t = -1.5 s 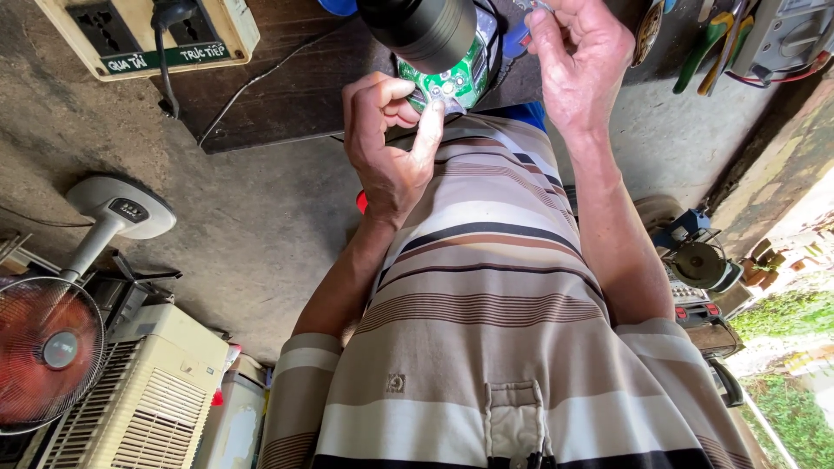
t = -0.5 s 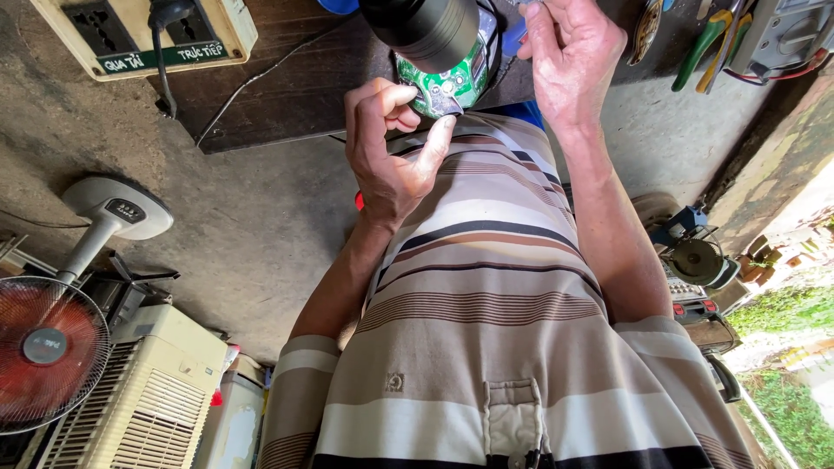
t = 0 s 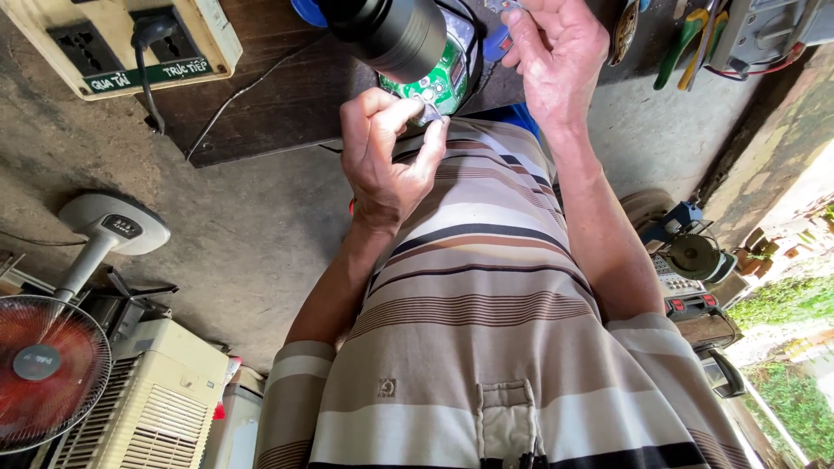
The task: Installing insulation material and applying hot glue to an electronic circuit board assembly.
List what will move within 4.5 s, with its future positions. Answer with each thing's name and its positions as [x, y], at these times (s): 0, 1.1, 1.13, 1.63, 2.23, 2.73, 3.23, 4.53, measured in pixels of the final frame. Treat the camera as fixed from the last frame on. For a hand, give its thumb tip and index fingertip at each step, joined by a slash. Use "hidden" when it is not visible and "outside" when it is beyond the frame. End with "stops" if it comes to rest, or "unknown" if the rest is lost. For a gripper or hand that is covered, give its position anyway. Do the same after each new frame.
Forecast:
green dome-shaped electronic housing: [438, 74] [432, 80] [432, 80] [432, 80] [436, 81] [467, 155] [467, 166] [460, 168]
small translucent insulation piece: [429, 112] [462, 143] [468, 142] hidden hidden hidden hidden hidden
left hand: [438, 115]/[418, 102] [456, 162]/[455, 156] [463, 158]/[464, 153] [531, 110]/[528, 75] [450, 114]/[407, 52] [468, 191]/[460, 136] [468, 216]/[458, 164] [472, 237]/[453, 132]
right hand: [515, 10]/outside [518, 6]/[518, 34] [516, 8]/[514, 32] [532, 80]/[515, 60] [476, 88]/[496, 24] [472, 184]/[462, 90] [470, 202]/[456, 115] [467, 176]/[454, 103]

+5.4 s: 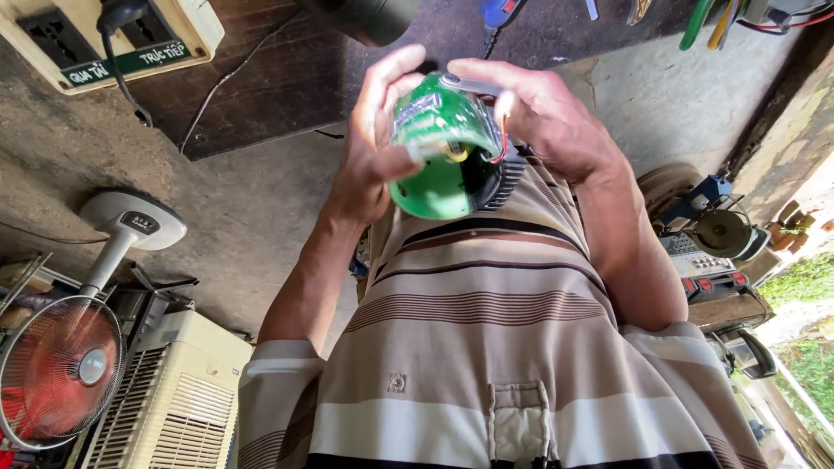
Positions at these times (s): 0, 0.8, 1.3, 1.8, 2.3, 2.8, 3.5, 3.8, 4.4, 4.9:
green dome-shaped electronic housing: [451, 149] [460, 141] [458, 144] [463, 144] [445, 137] [435, 116] [462, 98] [451, 92] [434, 82] [435, 76]
blue hot glue gun: [502, 9] [502, 9] [502, 9] [502, 9] [502, 9] outside [643, 93] [530, 114] [469, 69] [447, 53]
left hand: [424, 158]/[422, 53] [412, 149]/[430, 86] [396, 140]/[437, 117] [417, 141]/[456, 123] [404, 151]/[432, 101] [386, 133]/[400, 63] [413, 98]/[424, 51] [415, 87]/[430, 39] [393, 57]/[420, 32] [405, 52]/[429, 40]
right hand: [502, 107]/[466, 87] [504, 119]/[459, 80] [497, 124]/[477, 83] [500, 125]/[479, 89] [559, 5]/[546, 19] outside/[528, 2] [609, 136]/[628, 102] [525, 155]/[551, 94] [462, 107]/[480, 85] [439, 83]/[439, 58]

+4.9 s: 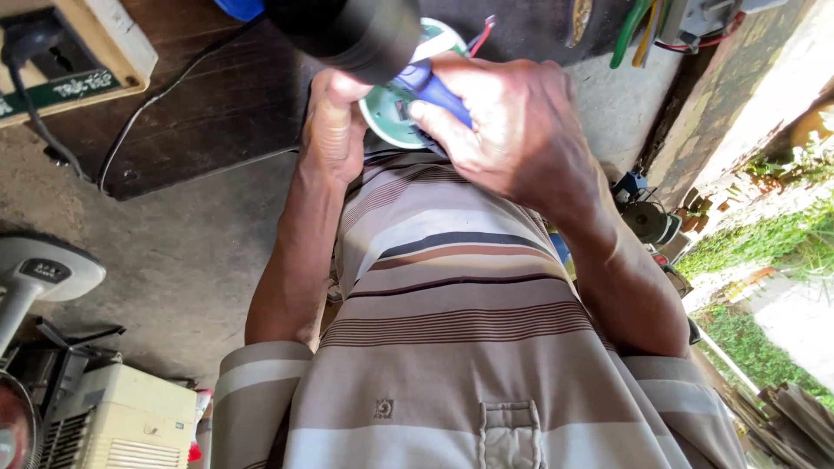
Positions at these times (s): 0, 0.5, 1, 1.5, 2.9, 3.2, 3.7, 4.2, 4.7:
green dome-shaped electronic housing: [401, 98] [409, 94] [408, 92] [401, 84] [410, 82] [413, 81] [416, 82] [415, 86] [406, 87]
blue hot glue gun: [424, 78] [439, 66] [428, 69] [428, 58] [440, 57] [439, 55] [443, 60] [440, 65] [437, 67]
left hand: [371, 75]/[392, 62] [376, 70]/[372, 27] [373, 68]/[381, 28] [368, 68]/[368, 24] [370, 68]/[378, 24] [372, 67]/[388, 24] [375, 66]/[409, 31] [374, 68]/[414, 34] [366, 68]/[397, 35]
right hand: [417, 107]/[414, 83] [417, 98]/[417, 37] [409, 105]/[416, 47] [402, 87]/[406, 28] [406, 88]/[404, 22] [407, 93]/[412, 27] [405, 86]/[402, 25] [407, 94]/[406, 33] [414, 105]/[409, 36]

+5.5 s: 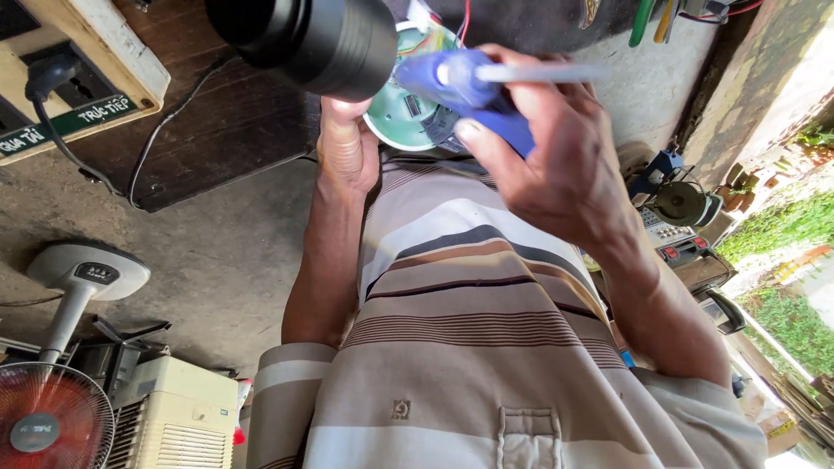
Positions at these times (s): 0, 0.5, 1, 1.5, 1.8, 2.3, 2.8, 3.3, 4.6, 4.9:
green dome-shaped electronic housing: [417, 99] [424, 99] [426, 111] [425, 107] [429, 105] [411, 104] [406, 112] [405, 108] [405, 112] [408, 115]
blue hot glue gun: [467, 86] [662, 151] [708, 174] [640, 131] [523, 161] [454, 127] [491, 134] [500, 128] [456, 116] [440, 118]
left hand: [371, 92]/[361, 47] [375, 106]/[359, 51] [370, 121]/[364, 61] [370, 118]/[370, 59] [380, 115]/[376, 59] [360, 114]/[365, 57] [360, 117]/[366, 59] [357, 112]/[371, 68] [362, 112]/[379, 74] [370, 113]/[386, 69]
right hand: [469, 129]/[481, 56] [659, 189]/[640, 136] [690, 203]/[670, 166] [639, 178]/[596, 145] [528, 200]/[547, 148] [464, 171]/[480, 111] [504, 184]/[514, 122] [514, 181]/[529, 121] [463, 161]/[475, 101] [444, 157]/[449, 99]

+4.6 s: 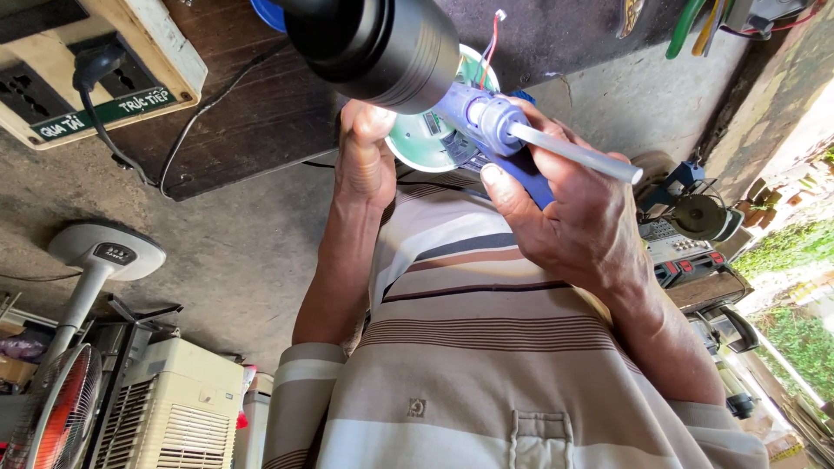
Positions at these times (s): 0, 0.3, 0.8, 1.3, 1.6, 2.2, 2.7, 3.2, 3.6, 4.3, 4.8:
blue hot glue gun: [491, 128] [475, 129] [462, 124] [442, 120] [451, 111] [443, 108] [437, 108] [441, 110] [433, 106] stops
left hand: [394, 117]/[413, 79] [403, 119]/[420, 75] [413, 123]/[420, 90] [411, 119]/[413, 68] [415, 119]/[424, 51] [417, 118]/[435, 78] [418, 122]/[431, 76] [418, 124]/[427, 71] stops
right hand: [495, 172]/[511, 114] [477, 168]/[486, 111] [471, 163]/[470, 112] [457, 150]/[437, 96] [467, 148]/[457, 79] [463, 140]/[444, 78] [456, 138]/[447, 74] [450, 133]/[449, 74] [446, 131]/[446, 74] [445, 125]/[445, 71] [448, 122]/[448, 71]

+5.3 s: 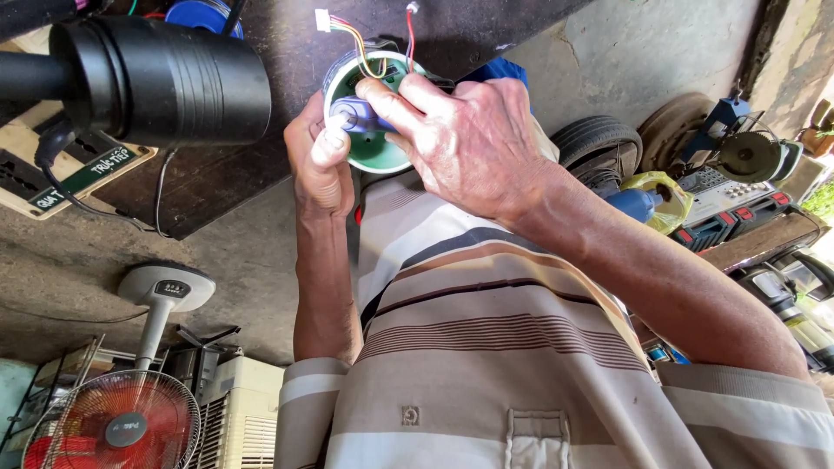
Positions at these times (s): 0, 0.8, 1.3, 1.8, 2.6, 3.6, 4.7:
green dome-shaped electronic housing: [378, 112] [379, 118] [376, 116] [402, 112] [418, 112] [420, 113] [352, 183]
blue hot glue gun: [357, 116] [359, 127] [481, 159] [637, 107] [648, 95] [670, 89] [649, 23]
left hand: [348, 135]/[357, 79] [351, 136]/[358, 84] [338, 142]/[353, 89] [358, 143]/[318, 81] [376, 145]/[338, 99] [378, 152]/[349, 104] [406, 279]/[265, 129]
right hand: [381, 126]/[366, 82] [387, 134]/[369, 92] [493, 200]/[502, 141] [640, 141]/[619, 117] [650, 117]/[619, 116] [663, 119]/[629, 107] [552, 92]/[576, 99]

